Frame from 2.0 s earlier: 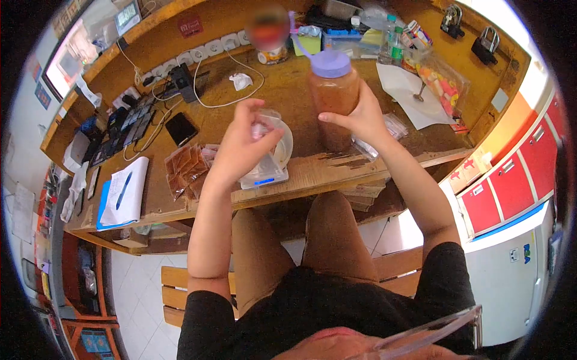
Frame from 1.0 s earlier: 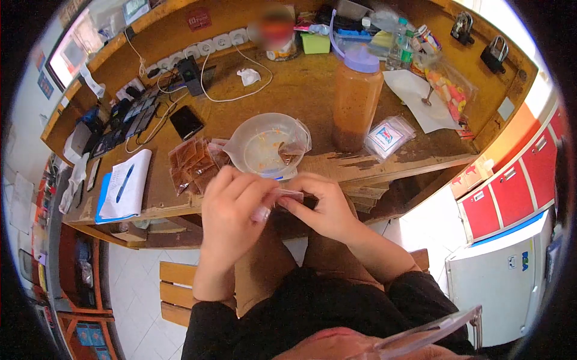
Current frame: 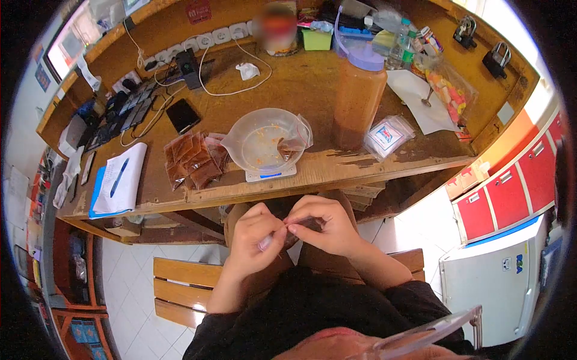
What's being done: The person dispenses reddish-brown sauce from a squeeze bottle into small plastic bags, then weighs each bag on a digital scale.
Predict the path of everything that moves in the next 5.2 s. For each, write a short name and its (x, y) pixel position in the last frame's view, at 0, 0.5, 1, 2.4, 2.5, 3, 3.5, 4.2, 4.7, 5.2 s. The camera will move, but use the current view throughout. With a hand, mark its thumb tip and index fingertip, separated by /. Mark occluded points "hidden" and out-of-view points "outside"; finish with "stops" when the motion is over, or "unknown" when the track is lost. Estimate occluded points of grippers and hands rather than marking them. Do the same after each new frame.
small plastic sauce bag: (296, 229) (279, 237) (230, 189) (206, 155) (206, 155) hidden hidden hidden hidden hidden
small plastic sauce bag: (293, 143) (293, 143) (288, 139) (285, 239) (273, 226) (203, 157) stops
small plastic sauce bag: hidden hidden hidden hidden hidden hidden (290, 230) (289, 214) (288, 213) (286, 205)
bunch of empty clear plastic bags: (264, 243) (253, 251) (218, 191) (260, 253) (240, 242) (283, 242) (280, 245) (280, 244) (288, 244) (276, 221)
left hand: (283, 230)/(282, 230) (268, 238)/(263, 235) (233, 170)/(216, 152) (275, 238)/(273, 237) (256, 227)/(253, 228) (280, 246)/(281, 193) (281, 230)/(279, 208) (294, 230)/(294, 227) (290, 231)/(283, 236) (301, 217)/(290, 186)
right hand: (293, 224)/(288, 219) (280, 233)/(309, 228) (287, 141)/(294, 115) (285, 234)/(309, 232) (282, 232)/(311, 230) (292, 222)/(295, 214) (300, 230)/(310, 222) (296, 231)/(298, 226) (304, 224)/(302, 217) (345, 138)/(371, 120)

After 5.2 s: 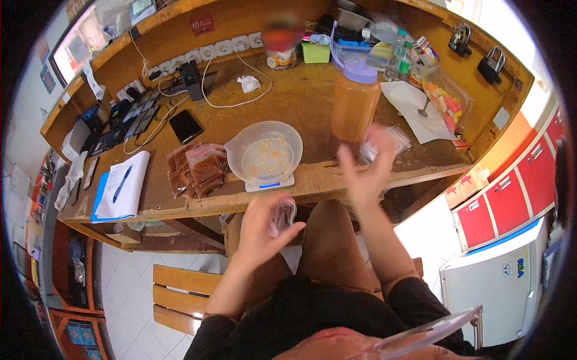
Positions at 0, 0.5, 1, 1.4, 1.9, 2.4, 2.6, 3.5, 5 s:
sauce squeeze bottle with purple cap: (354, 103) (328, 138) (333, 120) (329, 118) (342, 113) (338, 112) (338, 112) (338, 112) (330, 112)
small plastic sauce bag: (283, 214) (273, 207) (261, 215) (266, 196) (266, 157) (257, 167) (257, 167) (257, 167) hidden
small plastic sauce bag: hidden hidden hidden hidden hidden hidden (288, 216) (284, 203) (268, 203)
bunch of empty clear plastic bags: (273, 229) (261, 227) (250, 228) (254, 214) (247, 185) (284, 254) (266, 232) (290, 246) (254, 228)
left hand: (298, 225)/(287, 195) (275, 217)/(273, 154) (261, 201)/(269, 142) (261, 182)/(269, 135) (260, 160)/(251, 129) (294, 240)/(290, 194) (280, 228)/(275, 201) (301, 231)/(299, 215) (260, 199)/(271, 150)
right hand: (339, 149)/(365, 132) (334, 142)/(335, 107) (338, 124)/(326, 114) (338, 121)/(322, 97) (325, 122)/(348, 89) (296, 237)/(292, 228) (305, 220)/(307, 215) (301, 222)/(296, 206) (337, 119)/(318, 107)

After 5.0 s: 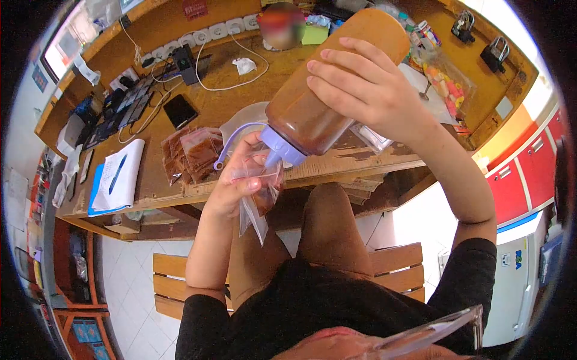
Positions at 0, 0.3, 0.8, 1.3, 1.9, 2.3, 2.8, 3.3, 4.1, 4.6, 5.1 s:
sauce squeeze bottle with purple cap: (332, 90) (319, 107) (340, 88) stops
small plastic sauce bag: hidden hidden hidden (246, 153) (291, 200) (292, 211) (288, 224) (206, 156) (201, 147) stops
small plastic sauce bag: (266, 187) (264, 153) (293, 139) (293, 139) (293, 139) (293, 139) (293, 139) (288, 140) (285, 200) (286, 217) (229, 187)
bunch of empty clear plastic bags: (252, 214) (257, 187) (260, 159) (231, 165) (252, 215) (256, 223) (266, 240) (202, 167) (244, 218) (267, 236) (203, 209)
left hand: (257, 184)/(268, 131) (270, 145)/(260, 104) (266, 150)/(269, 110) (234, 153)/(243, 140) (281, 205)/(277, 203) (279, 211)/(278, 211) (278, 224)/(276, 223) (224, 152)/(204, 133) (269, 204)/(269, 201) (279, 217)/(279, 212) (197, 179)/(198, 184)
right hand: (338, 98)/(319, 85) (329, 123)/(323, 82) (349, 94)/(379, 73) (305, 172)/(313, 149) (301, 195)/(289, 192) (306, 201)/(296, 199) (288, 217)/(311, 214) (297, 132)/(296, 123) (297, 195)/(290, 193) (288, 214)/(284, 206) (286, 202)/(315, 208)

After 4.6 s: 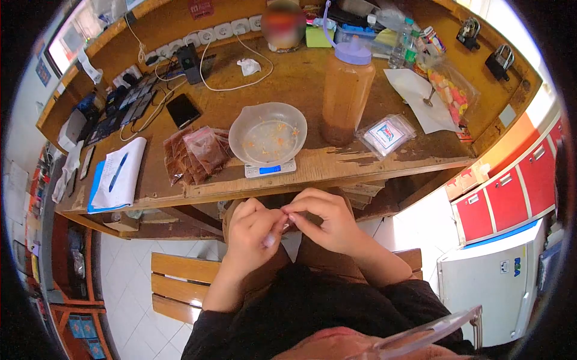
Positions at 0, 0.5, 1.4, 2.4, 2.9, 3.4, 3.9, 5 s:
small plastic sauce bag: (288, 221) (232, 189) (201, 147) stops
small plastic sauce bag: hidden hidden (280, 201) (283, 183) (254, 172) (235, 174) (271, 217) (280, 203)
bunch of empty clear plastic bags: (269, 240) (205, 211) (250, 226) (285, 235) (256, 192) (239, 202) (265, 235) (272, 227)
left hand: (282, 221)/(281, 216) (200, 181)/(201, 186) (256, 212)/(253, 199) (303, 226)/(298, 200) (267, 180)/(259, 176) (248, 191)/(241, 184) (283, 221)/(263, 206) (285, 217)/(269, 173)
right hand: (292, 218)/(287, 210) (290, 207)/(318, 213) (300, 210)/(303, 206) (299, 219)/(292, 177) (302, 199)/(299, 182) (267, 181)/(260, 171) (284, 215)/(283, 209) (325, 103)/(352, 80)

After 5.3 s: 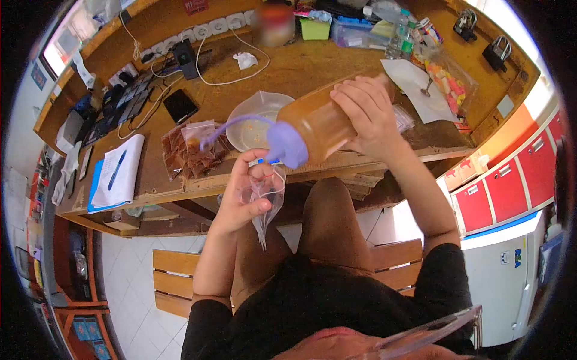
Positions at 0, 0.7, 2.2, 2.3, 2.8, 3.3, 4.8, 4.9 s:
sauce squeeze bottle with purple cap: (326, 121) (344, 109) (348, 87) (348, 87) (348, 87) (348, 87) (331, 95) (343, 88)
small plastic sauce bag: (268, 187) (267, 191) (246, 146) stops
small plastic sauce bag: hidden hidden (297, 184) (291, 193) (286, 199) (276, 191) (274, 130) (275, 121)
bunch of empty clear plastic bags: (261, 219) (256, 220) (265, 228) (283, 230) (284, 229) (264, 207) (252, 158) (253, 146)
left hand: (269, 205)/(264, 149) (258, 185)/(273, 139) (279, 205)/(270, 195) (297, 212)/(291, 207) (285, 213)/(280, 215) (291, 202)/(276, 168) (280, 116)/(271, 77) (285, 104)/(277, 72)
right hand: (338, 126)/(334, 94) (355, 114)/(338, 96) (308, 202)/(311, 197) (301, 215)/(303, 211) (302, 207)/(303, 199) (338, 102)/(373, 83) (333, 122)/(345, 72) (332, 110)/(356, 70)

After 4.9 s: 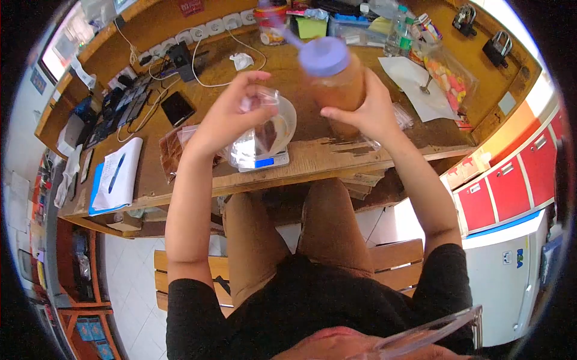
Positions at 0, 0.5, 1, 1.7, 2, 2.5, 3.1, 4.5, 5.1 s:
sauce squeeze bottle with purple cap: (336, 87) (364, 94) (319, 91) (307, 90) (330, 84) stops
small plastic sauce bag: (239, 148) (239, 148) (234, 136) (243, 128) (249, 153) (278, 215) (293, 206) (191, 144) (195, 144)
small plastic sauce bag: (265, 124) (282, 130) (282, 130) (282, 130) (282, 130) (282, 130) (282, 130) (281, 133) (271, 119)
bunch of empty clear plastic bags: (243, 150) (208, 191) (222, 144) (241, 153) (239, 157) (275, 234) (265, 230) (188, 167) (233, 195)
left hand: (274, 107)/(267, 74) (226, 159)/(187, 134) (245, 140)/(229, 127) (254, 121)/(236, 113) (267, 137)/(243, 127) (296, 220)/(285, 201) (286, 219)/(284, 213) (178, 136)/(170, 137) (251, 173)/(238, 158)
right hand: (325, 111)/(349, 69) (346, 113)/(373, 75) (327, 114)/(328, 63) (315, 112)/(306, 63) (317, 85)/(352, 48) (299, 215)/(291, 207) (294, 213)/(293, 193) (278, 124)/(288, 118) (271, 123)/(266, 96)

